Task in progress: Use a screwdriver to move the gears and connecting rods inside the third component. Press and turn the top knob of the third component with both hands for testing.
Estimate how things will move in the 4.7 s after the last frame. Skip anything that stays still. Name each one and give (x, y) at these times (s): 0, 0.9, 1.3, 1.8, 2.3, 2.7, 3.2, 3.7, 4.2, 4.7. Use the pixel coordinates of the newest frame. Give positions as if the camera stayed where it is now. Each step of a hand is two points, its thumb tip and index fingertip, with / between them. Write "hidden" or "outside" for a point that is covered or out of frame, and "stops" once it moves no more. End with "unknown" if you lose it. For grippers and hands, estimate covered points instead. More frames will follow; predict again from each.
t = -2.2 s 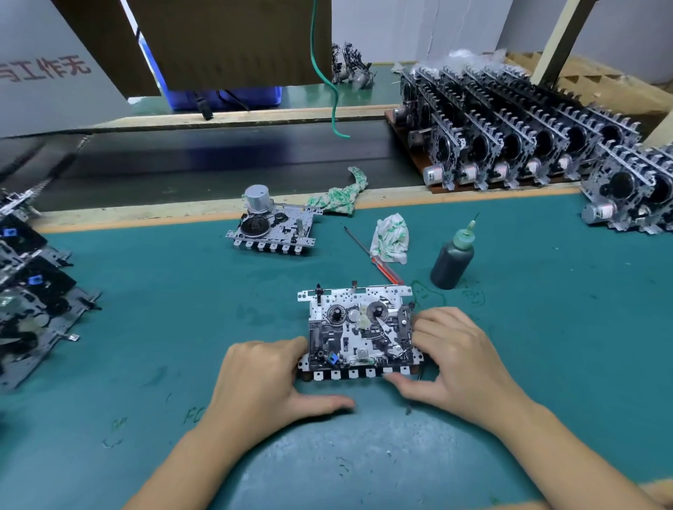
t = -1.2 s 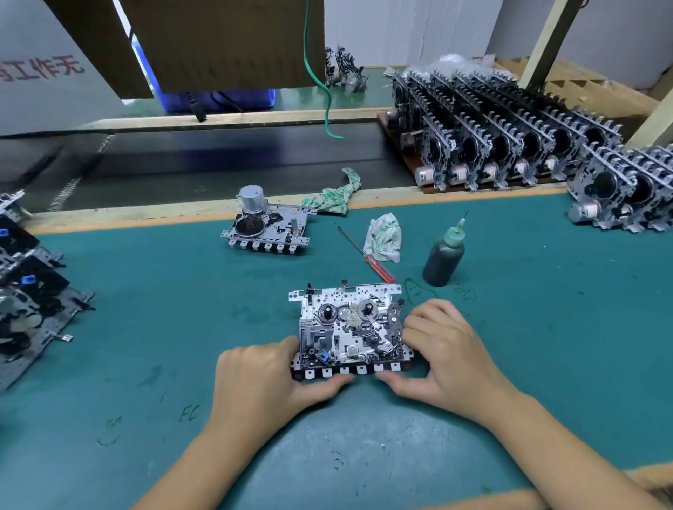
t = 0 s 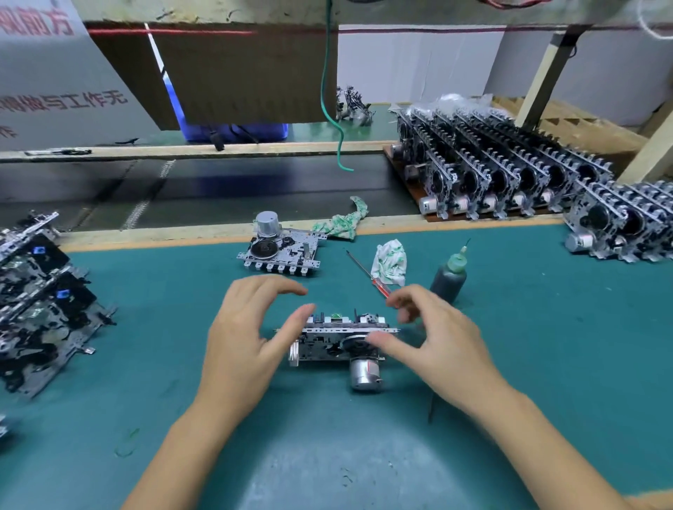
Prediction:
metal cassette mechanism with motor: (343, 347) (350, 347) (353, 347) (350, 346) (352, 346) (353, 345) (352, 346) (347, 348) (580, 248) (577, 224)
left hand: (307, 301)/(308, 296) (344, 315)/(364, 310) (346, 315)/(363, 310) (344, 313)/(363, 306) (346, 316)/(362, 311) (348, 314)/(364, 310) (353, 317)/(366, 308) (338, 317)/(337, 319) (570, 194)/(563, 191) (560, 186)/(561, 183)
right hand: (364, 336)/(384, 319) (359, 361)/(363, 309) (376, 364)/(392, 354) (359, 352)/(362, 315) (357, 363)/(357, 328) (376, 357)/(388, 348) (381, 333)/(387, 309) (350, 326)/(387, 320) (576, 201)/(668, 223) (568, 197)/(600, 209)

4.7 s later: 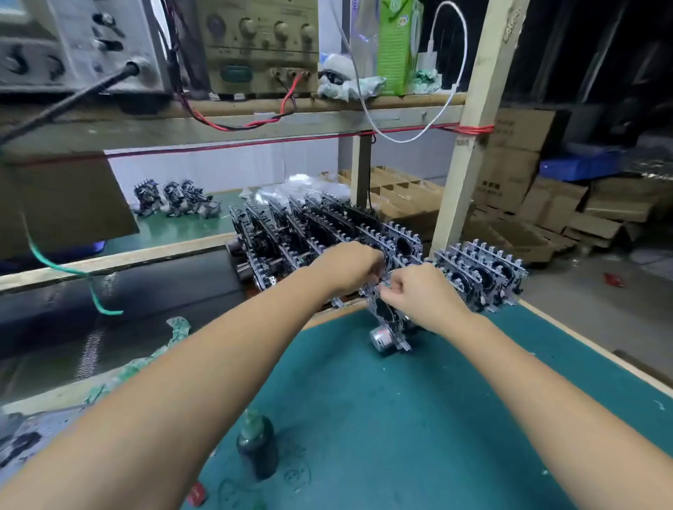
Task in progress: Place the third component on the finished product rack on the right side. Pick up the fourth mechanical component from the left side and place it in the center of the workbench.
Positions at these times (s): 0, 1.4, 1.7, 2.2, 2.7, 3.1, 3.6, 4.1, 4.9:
metal cassette mechanism with motor: (26, 442) (18, 465) (3, 468) (10, 463) outside outside outside outside outside
dark oil bottle with green nozzle: (258, 444) (258, 444) (221, 466) (212, 474) stops
left hand: (372, 273)/(374, 268) outside (1, 508)/(12, 486) outside outside outside outside outside outside
right hand: (380, 285)/(405, 297) (180, 485)/(171, 471) (205, 437)/(198, 414) outside/(100, 452) outside outside outside outside outside

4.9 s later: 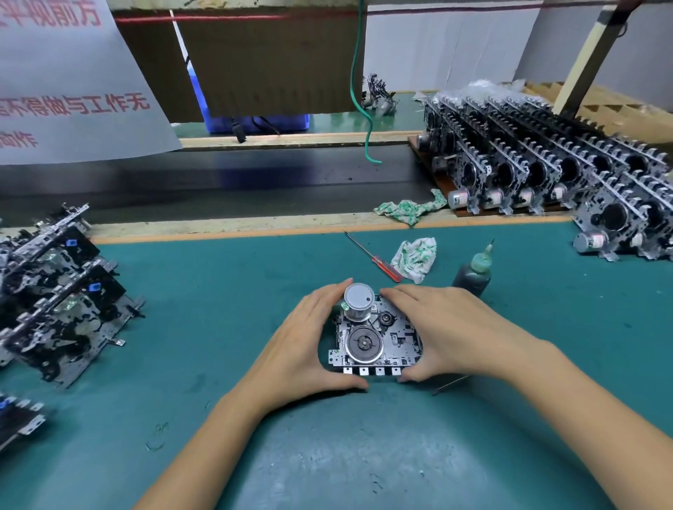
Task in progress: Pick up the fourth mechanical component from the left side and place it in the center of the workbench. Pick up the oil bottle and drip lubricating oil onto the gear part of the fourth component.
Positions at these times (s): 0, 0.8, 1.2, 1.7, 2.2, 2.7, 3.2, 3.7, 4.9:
metal cassette mechanism with motor: (376, 336) (374, 321) (370, 324) (364, 320) (365, 321) (370, 323) (367, 320) (359, 304) (364, 328)
dark oil bottle with green nozzle: (473, 277) (473, 277) (473, 277) (473, 277) (473, 277) (473, 277) (473, 277) (473, 277) (477, 262)
green-handled screwdriver: (454, 383) hidden hidden (447, 356) (466, 371) (474, 368) (463, 368) (418, 303) (447, 339)
left hand: (375, 385)/(360, 280) (373, 295)/(409, 288) (333, 277)/(394, 299) (333, 278)/(390, 297) (335, 279)/(392, 299) (339, 278)/(392, 298) (333, 275)/(391, 299) (298, 265)/(378, 286) (344, 286)/(392, 299)
right hand: (388, 373)/(372, 282) (435, 395)/(430, 357) (409, 321)/(417, 327) (393, 319)/(414, 344) (391, 324)/(421, 361) (390, 321)/(442, 358) (393, 317)/(440, 359) (411, 299)/(411, 314) (469, 262)/(468, 254)

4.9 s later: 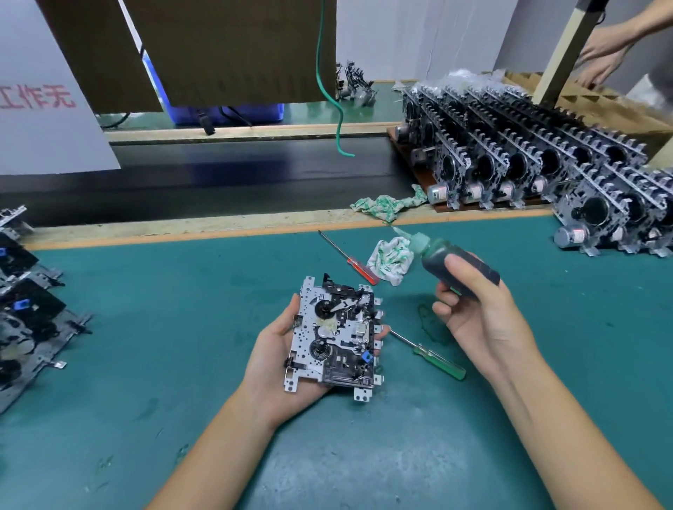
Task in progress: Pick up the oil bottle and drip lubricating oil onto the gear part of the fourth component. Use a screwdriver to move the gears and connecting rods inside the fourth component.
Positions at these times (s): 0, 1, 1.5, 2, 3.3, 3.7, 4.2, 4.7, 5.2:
metal cassette mechanism with motor: (335, 338) (335, 336) (334, 336) (336, 335) (346, 395) (355, 385) stops
dark oil bottle with green nozzle: (454, 265) (439, 284) (438, 285) (445, 275) (443, 288) stops
left hand: (313, 293)/(366, 305) (309, 294)/(364, 306) (308, 294)/(363, 305) (298, 284)/(366, 309) (354, 488)/(296, 449) (357, 461)/(299, 453) (363, 448)/(296, 443) (360, 474)/(293, 447) (355, 460)/(284, 444)
right hand: (446, 265)/(445, 255) (433, 261)/(432, 283) (425, 260)/(427, 280) (427, 275)/(448, 251) (378, 437)/(419, 404) (390, 417)/(428, 402) (388, 418)/(432, 404) (381, 431)/(431, 405) (382, 424)/(431, 404)

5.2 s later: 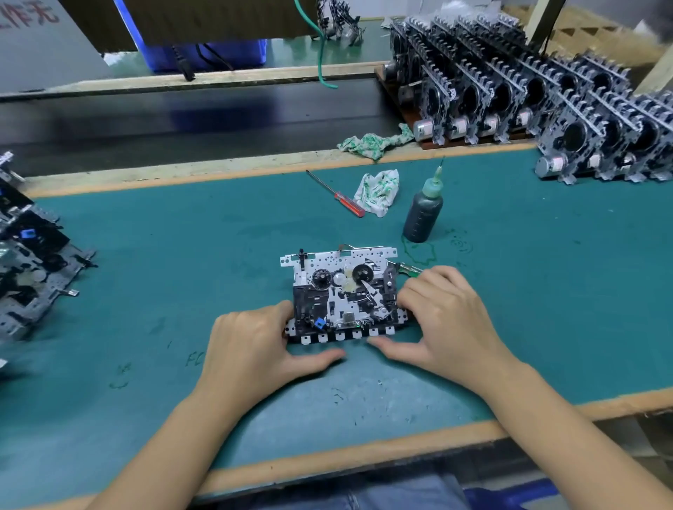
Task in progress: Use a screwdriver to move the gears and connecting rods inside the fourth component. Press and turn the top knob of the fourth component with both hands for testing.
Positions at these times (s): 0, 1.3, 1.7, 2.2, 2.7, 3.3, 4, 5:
metal cassette mechanism with motor: (343, 295) (347, 294) (354, 300) (345, 294) (343, 296) (336, 286) (352, 286) (358, 285)
left hand: (342, 351)/(280, 345) (344, 334)/(284, 350) (358, 366)/(301, 356) (344, 334)/(286, 349) (335, 347)/(281, 342) (287, 258)/(270, 293) (341, 262)/(362, 251) (347, 263)/(369, 251)
right hand: (367, 327)/(410, 312) (371, 330)/(411, 313) (372, 330)/(415, 310) (370, 338)/(413, 317) (378, 321)/(401, 322) (360, 288)/(394, 273) (350, 296)/(356, 267) (354, 299)/(354, 263)

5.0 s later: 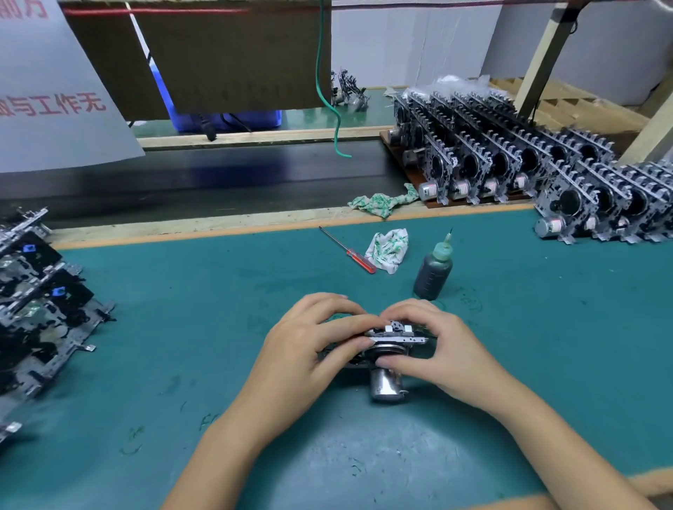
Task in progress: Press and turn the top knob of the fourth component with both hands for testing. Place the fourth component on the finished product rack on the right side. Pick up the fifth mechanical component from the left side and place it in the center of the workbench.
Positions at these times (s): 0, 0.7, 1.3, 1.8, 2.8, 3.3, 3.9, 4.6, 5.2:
metal cassette mechanism with motor: (379, 352) (377, 352) (361, 351) (414, 354) (535, 216) stops
metal cassette mechanism with motor: (13, 387) (13, 387) hidden hidden hidden hidden outside (142, 337) (350, 323)
left hand: (367, 330)/(387, 316) (369, 331)/(386, 320) (352, 339)/(355, 322) (410, 330)/(396, 326) (530, 208)/(547, 166) (340, 281)/(345, 289) outside (216, 343)/(211, 312) (362, 387)/(347, 275)
right hand: (371, 363)/(371, 326) (388, 357)/(399, 330) (391, 332)/(414, 322) (437, 346)/(469, 355) (551, 178)/(572, 180) (366, 306)/(376, 308) outside (244, 326)/(245, 297) (377, 357)/(385, 333)

